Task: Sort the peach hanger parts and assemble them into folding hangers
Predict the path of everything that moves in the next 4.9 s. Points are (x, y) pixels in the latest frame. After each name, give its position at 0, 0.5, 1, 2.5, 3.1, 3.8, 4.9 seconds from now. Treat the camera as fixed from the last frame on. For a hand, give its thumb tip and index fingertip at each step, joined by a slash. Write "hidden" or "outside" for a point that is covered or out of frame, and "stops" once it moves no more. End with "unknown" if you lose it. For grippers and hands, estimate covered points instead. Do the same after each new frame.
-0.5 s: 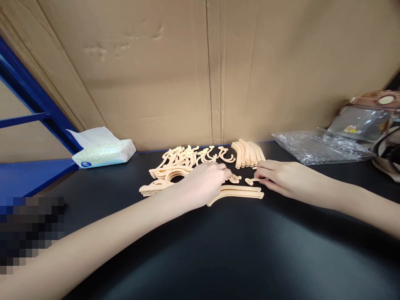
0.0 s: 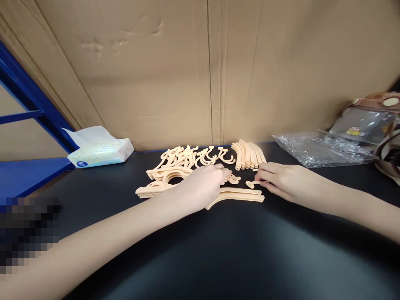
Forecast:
peach plastic hanger hook: (256, 182) (255, 182) (255, 182) (256, 182) (258, 183) (249, 190) (247, 169)
small peach hanger connector: (233, 177) (233, 177) hidden hidden hidden (255, 223) (254, 190)
left hand: (213, 179)/(230, 177) (225, 178)/(236, 173) (238, 191)/(241, 189) (236, 190)/(235, 190) (235, 189)/(233, 187) (251, 217)/(247, 229) (219, 206)/(209, 202)
right hand: (263, 183)/(261, 187) (263, 182)/(258, 185) (262, 182)/(258, 186) (263, 182)/(257, 184) (263, 182)/(263, 187) (270, 214)/(252, 214) (250, 181)/(246, 181)

